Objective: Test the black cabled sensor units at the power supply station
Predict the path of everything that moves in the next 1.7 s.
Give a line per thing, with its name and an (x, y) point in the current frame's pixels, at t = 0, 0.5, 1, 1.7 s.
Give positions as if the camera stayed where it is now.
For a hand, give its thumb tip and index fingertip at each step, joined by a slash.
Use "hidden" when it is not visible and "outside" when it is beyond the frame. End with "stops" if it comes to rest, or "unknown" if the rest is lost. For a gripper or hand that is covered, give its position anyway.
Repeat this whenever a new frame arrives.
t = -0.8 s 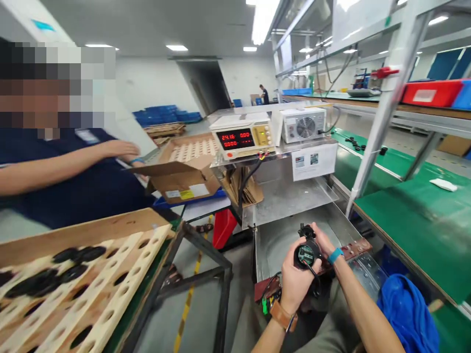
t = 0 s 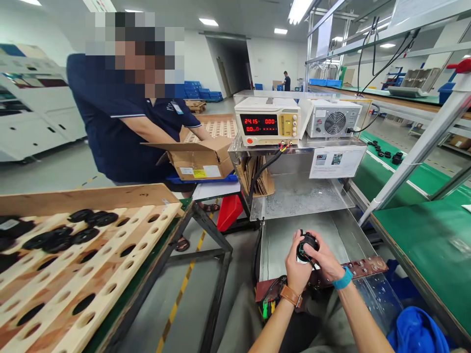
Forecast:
black cabled sensor unit: (307, 248) (307, 248) (310, 232) (301, 241)
left hand: (308, 252)/(304, 237) (308, 256)/(304, 238) (335, 318)/(333, 308) (294, 250)/(293, 251)

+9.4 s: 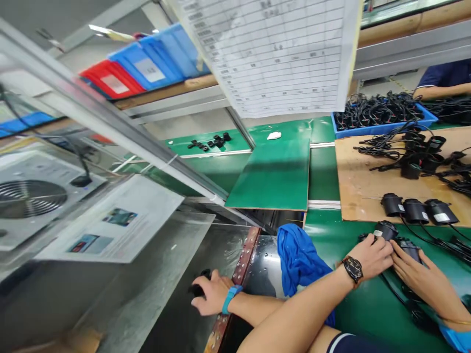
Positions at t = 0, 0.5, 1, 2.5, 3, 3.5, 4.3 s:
black cabled sensor unit: (385, 233) (310, 277) outside outside (184, 334) (184, 330) (187, 328)
black plastic test cap: (200, 284) (167, 323) outside (176, 330) hidden hidden hidden
left hand: (388, 258)/(387, 253) (308, 291)/(309, 267) outside outside outside outside outside

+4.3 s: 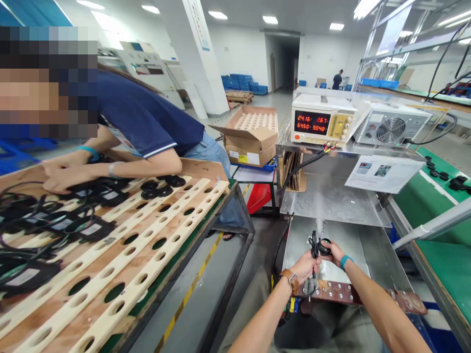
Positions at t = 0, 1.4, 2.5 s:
black cabled sensor unit: (325, 247) (327, 250) (332, 238)
left hand: (322, 262)/(319, 255) (332, 236)/(328, 233) (333, 239)/(327, 231)

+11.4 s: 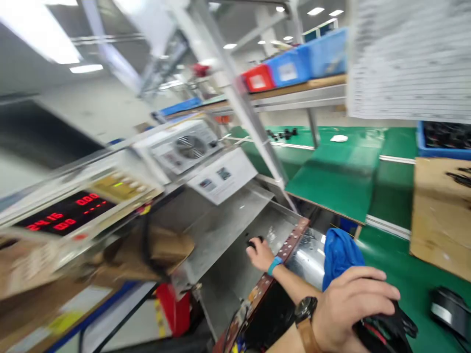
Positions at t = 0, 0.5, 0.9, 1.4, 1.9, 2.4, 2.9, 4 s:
black cabled sensor unit: (384, 329) (212, 299) (203, 292) (211, 288) (207, 281) (234, 274) (230, 273) (239, 267)
black plastic test cap: (254, 242) (222, 272) (200, 281) (202, 291) (216, 275) hidden hidden hidden
left hand: (398, 350)/(399, 311) (215, 298)/(196, 293) (212, 288)/(196, 283) (217, 301)/(188, 298) (234, 334)/(249, 315) (222, 292)/(221, 286) (234, 286)/(233, 283) (227, 289)/(233, 287)
right hand: (247, 249)/(251, 242) (220, 260)/(221, 265) (200, 276)/(204, 278) (199, 292)/(213, 275) (211, 275)/(218, 266) (239, 272)/(240, 267) unknown

